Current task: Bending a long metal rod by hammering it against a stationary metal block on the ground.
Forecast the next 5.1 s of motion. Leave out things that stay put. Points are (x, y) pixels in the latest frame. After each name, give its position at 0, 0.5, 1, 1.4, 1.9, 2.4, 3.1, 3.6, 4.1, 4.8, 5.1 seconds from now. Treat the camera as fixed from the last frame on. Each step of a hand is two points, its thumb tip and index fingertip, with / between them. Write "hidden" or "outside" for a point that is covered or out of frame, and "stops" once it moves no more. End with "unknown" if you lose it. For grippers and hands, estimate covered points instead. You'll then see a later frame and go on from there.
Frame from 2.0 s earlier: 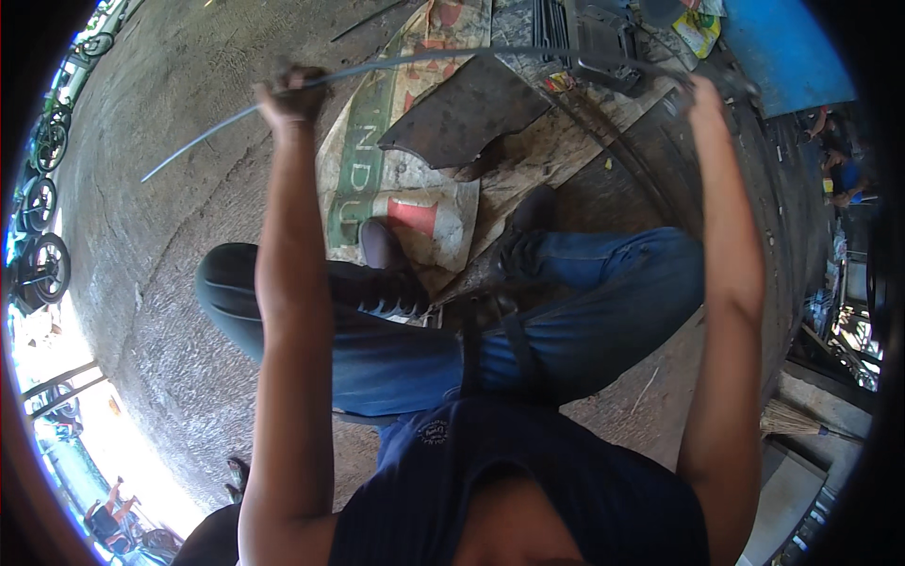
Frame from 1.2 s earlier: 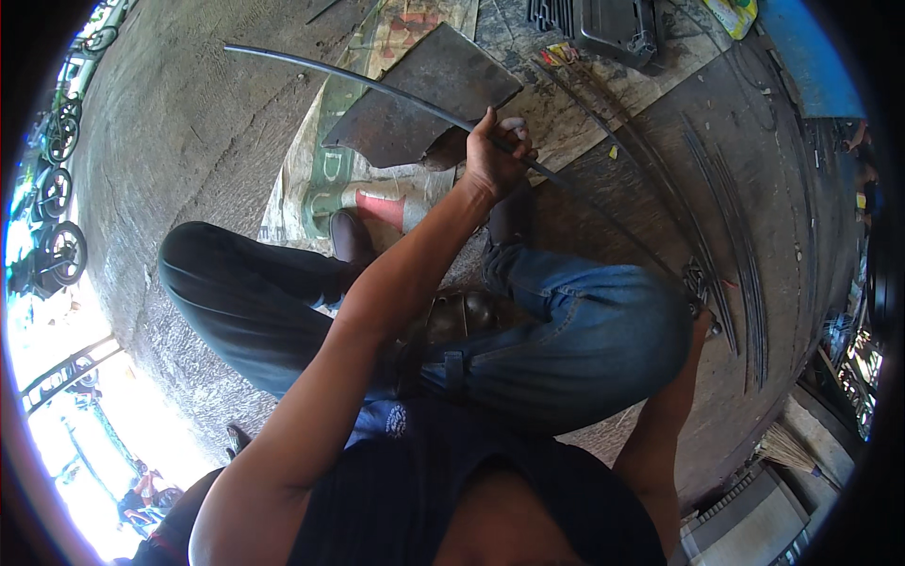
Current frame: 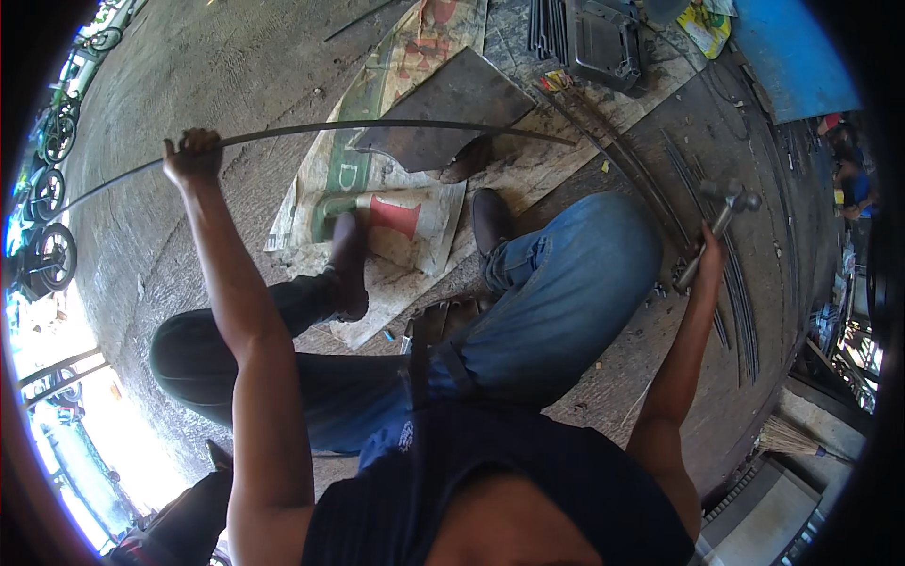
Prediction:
long thin metal rod: (290, 129) (266, 146) (286, 155) (294, 164) (311, 163) (315, 164) (320, 159) (307, 143) (311, 149) stops
steel ball-peen hammer: (721, 224) (711, 158) (579, 102) (510, 89) (502, 90) (503, 97) (523, 109) (502, 103) (535, 47) (489, 105) (486, 82)
left hand: (164, 143)/(181, 137) (131, 195)/(142, 191) (146, 219)/(156, 220) (159, 221)/(166, 223) (215, 199)/(219, 185) (263, 179)/(271, 152) (265, 172)/(276, 177) (249, 151)/(261, 150) (257, 154)/(265, 161) (252, 161)/(260, 167) (251, 155)/(259, 159)
right hand: (701, 224)/(699, 232) (691, 166)/(695, 186) (575, 125)/(583, 141) (516, 105)/(520, 124) (506, 105)/(515, 126) (510, 110)/(517, 132) (528, 121)/(528, 148) (505, 112)/(506, 137) (561, 56)/(538, 95) (498, 113)/(498, 144) (509, 81)/(503, 118)

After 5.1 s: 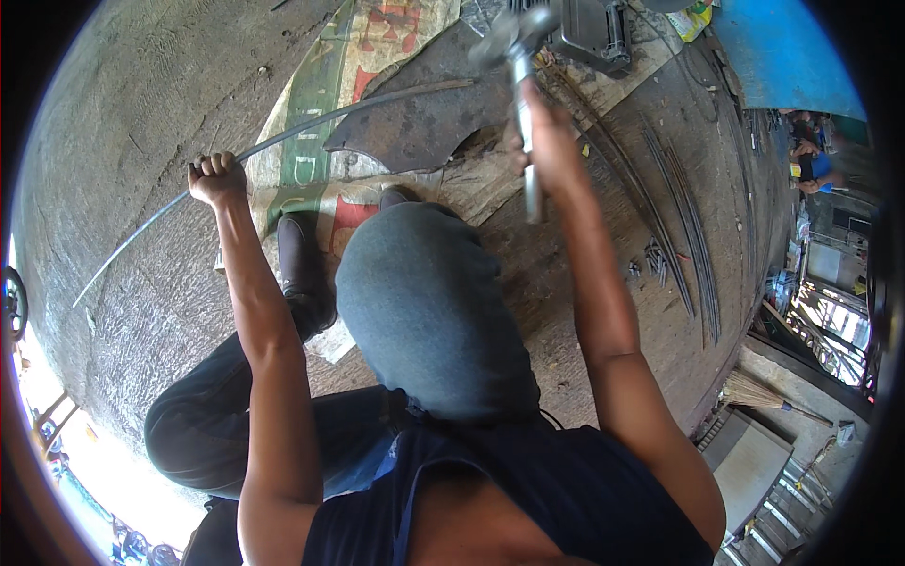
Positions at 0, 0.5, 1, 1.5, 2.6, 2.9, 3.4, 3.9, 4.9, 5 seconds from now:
long thin metal rod: (257, 149) (250, 145) (258, 152) (258, 142) (258, 151) (259, 144) (247, 130) (265, 124) (247, 139) (250, 138)
steel ball-peen hammer: (522, 82) (513, 111) (519, 110) (496, 108) (517, 127) (520, 117) (508, 101) (526, 99) (501, 112) (529, 95)
left hand: (188, 165)/(197, 169) (181, 168)/(189, 175) (194, 174)/(204, 185) (193, 159)/(202, 152) (178, 185)/(205, 170) (178, 179)/(204, 165) (169, 158)/(195, 151) (167, 170)/(191, 165) (162, 163)/(184, 156) (162, 162)/(184, 155)
right hand: (536, 77)/(520, 118) (509, 109)/(503, 137) (523, 111)/(513, 147) (489, 116)/(488, 156) (521, 133)/(509, 167) (525, 124)/(512, 159) (513, 106)/(504, 140) (531, 91)/(514, 130) (509, 117)/(498, 153) (541, 99)/(522, 136)

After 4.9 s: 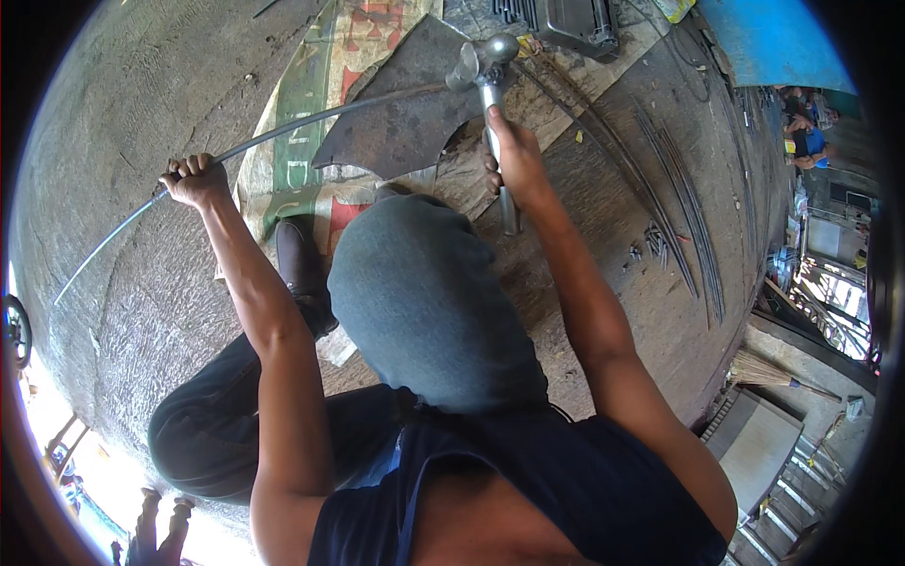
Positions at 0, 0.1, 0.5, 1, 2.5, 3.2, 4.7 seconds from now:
long thin metal rod: (239, 147) (242, 146) (239, 142) (237, 158) (259, 172) (253, 173) (278, 159)
steel ball-peen hammer: (492, 103) (519, 84) (493, 115) (488, 106) (493, 97) (490, 104) (510, 96)
left hand: (155, 177)/(176, 169) (155, 176)/(176, 167) (153, 176)/(172, 170) (153, 195)/(170, 190) (188, 230)/(199, 191) (195, 209)/(218, 198) (271, 170)/(269, 162)
right hand: (500, 107)/(491, 145) (532, 87)/(514, 126) (483, 118)/(484, 149) (493, 112)/(480, 150) (493, 104)/(491, 138) (492, 114)/(493, 148) (510, 111)/(503, 146)

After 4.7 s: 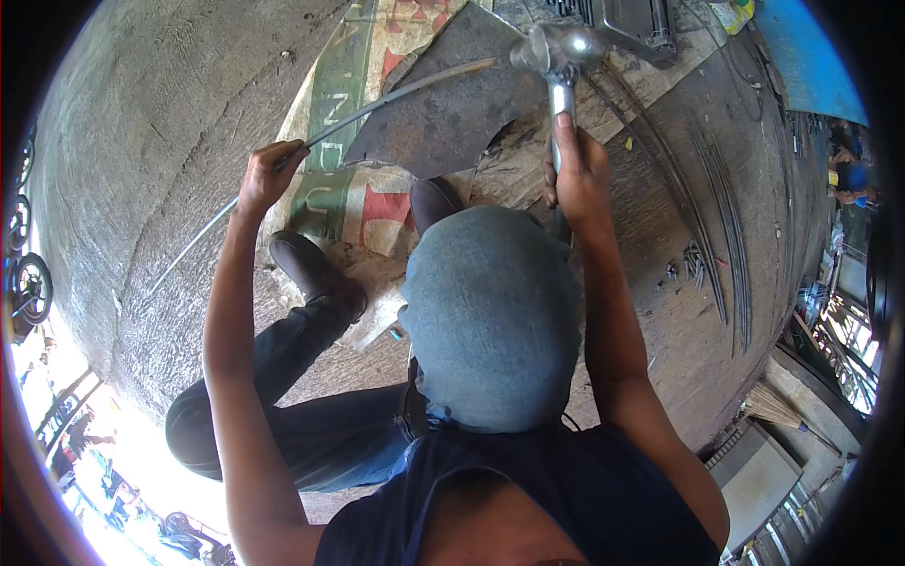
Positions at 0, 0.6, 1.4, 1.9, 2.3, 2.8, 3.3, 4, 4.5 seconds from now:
long thin metal rod: (311, 143) (289, 165) (258, 174) (271, 175) (275, 173) (281, 193) (283, 198) (287, 194) (286, 181)
steel ball-peen hammer: (561, 99) (506, 90) (530, 105) (535, 99) (569, 88) (558, 109) (649, 76) (546, 117) (529, 96)
left hand: (303, 153)/(301, 145) (286, 176)/(274, 181) (252, 189)/(236, 197) (262, 187)/(245, 197) (258, 194)/(243, 201) (270, 212)/(261, 215) (267, 222)/(274, 211) (279, 205)/(262, 231) (279, 189)/(262, 219)
right hand: (560, 116)/(549, 153) (502, 104)/(507, 144) (532, 117)/(529, 152) (542, 106)/(533, 146) (574, 104)/(556, 138) (559, 119)/(547, 158) (669, 73)/(607, 100) (549, 128)/(539, 162) (531, 106)/(526, 141)

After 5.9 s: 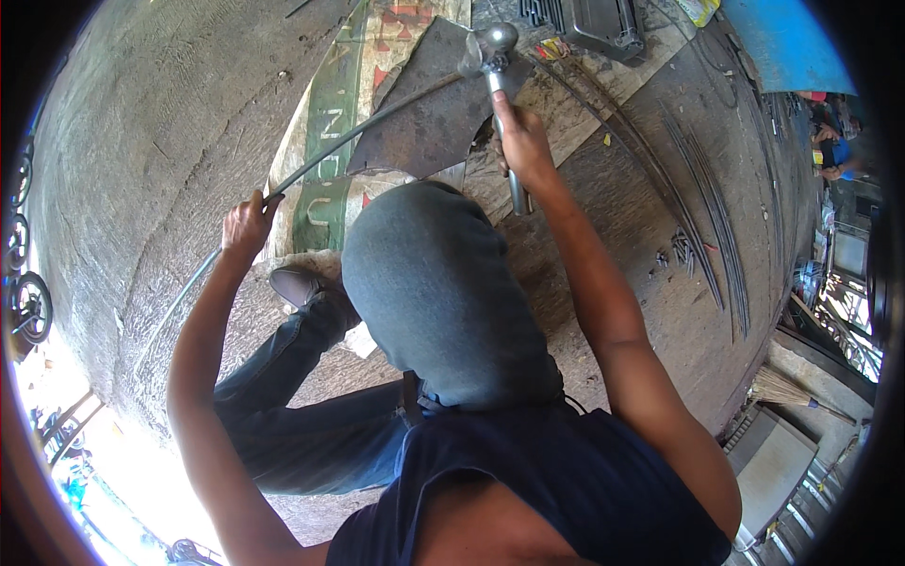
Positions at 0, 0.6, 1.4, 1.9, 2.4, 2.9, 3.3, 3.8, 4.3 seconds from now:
long thin metal rod: (283, 185) (283, 187) (279, 185) (285, 191) (280, 188) (271, 184) (265, 188) (270, 180) (272, 143)
steel ball-peen hammer: (496, 86) (504, 84) (496, 80) (488, 82) (513, 62) (499, 86) (560, 177) (522, 164) (543, 206)
left hand: (279, 199)/(260, 206) (281, 195)/(263, 201) (275, 198)/(256, 205) (281, 210)/(271, 210) (271, 202)/(257, 207) (262, 204)/(247, 210) (263, 201)/(251, 205) (271, 194)/(258, 197) (278, 153)/(261, 160)
right hand: (499, 94)/(500, 128) (504, 85)/(513, 121) (499, 89)/(499, 124) (488, 90)/(492, 129) (522, 63)/(515, 99) (502, 105)/(506, 139) (565, 183)/(554, 211) (520, 177)/(528, 195) (543, 64)/(551, 53)

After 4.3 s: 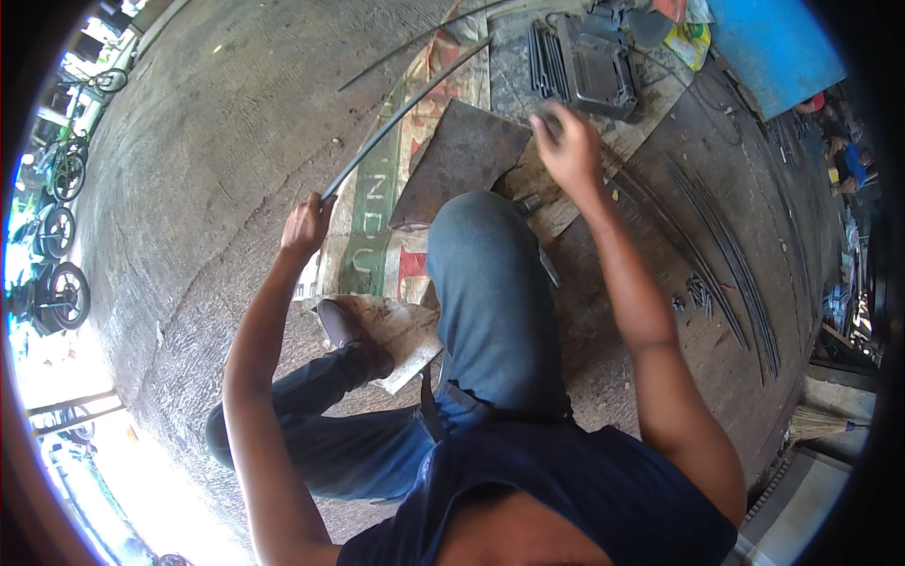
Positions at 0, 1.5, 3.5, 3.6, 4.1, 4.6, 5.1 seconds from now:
long thin metal rod: (330, 191) (245, 110) (371, 200) (371, 198) (379, 200) (364, 206) (365, 208)
left hand: (334, 200)/(319, 204) (93, 215)/(94, 206) (385, 194)/(365, 216) (385, 193)/(366, 215) (390, 195)/(366, 222) (376, 198)/(361, 226) (377, 201)/(357, 230)
right hand: (531, 128)/(538, 119) (294, 108)/(340, 92) (525, 248)/(540, 237) (524, 247)/(539, 237) (522, 248)/(535, 247) stops

